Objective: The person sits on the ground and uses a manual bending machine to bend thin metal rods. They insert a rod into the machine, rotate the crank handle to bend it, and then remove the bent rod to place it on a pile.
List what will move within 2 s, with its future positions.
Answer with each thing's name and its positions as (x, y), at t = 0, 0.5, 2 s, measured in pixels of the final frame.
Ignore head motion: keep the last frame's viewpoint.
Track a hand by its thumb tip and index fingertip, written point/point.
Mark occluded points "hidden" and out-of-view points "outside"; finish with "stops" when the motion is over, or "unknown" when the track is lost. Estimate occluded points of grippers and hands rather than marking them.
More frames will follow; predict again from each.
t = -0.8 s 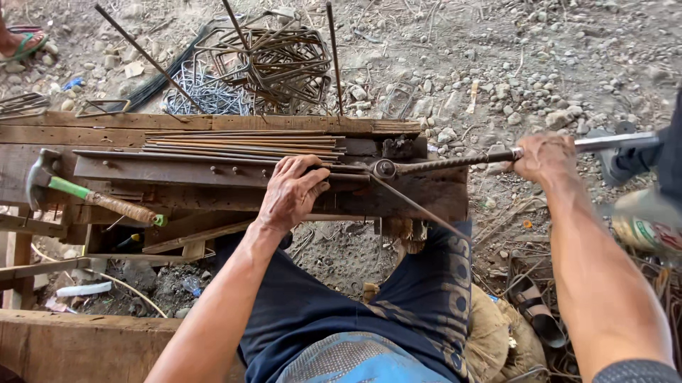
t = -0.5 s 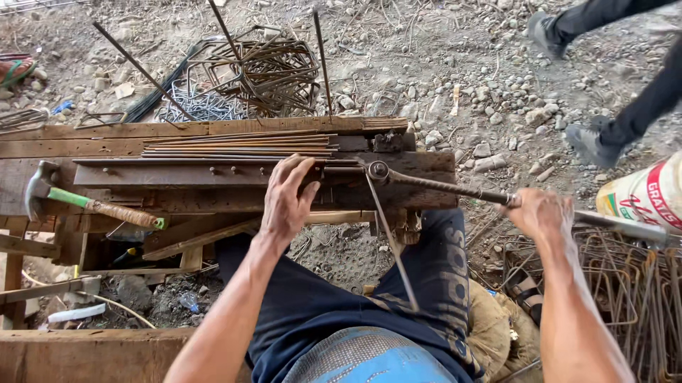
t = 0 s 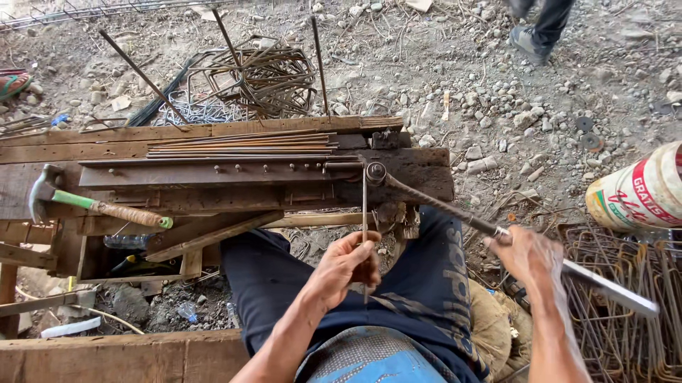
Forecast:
long metal bending lever handle: (502, 235) (507, 212) (508, 215)
thin metal rod: (364, 215) (366, 212) (332, 203)
left hand: (372, 244)/(380, 241) (369, 260)/(374, 263) (349, 273)/(348, 275)
right hand: (484, 241)/(507, 250) (493, 220)/(512, 226) (494, 219)/(513, 229)

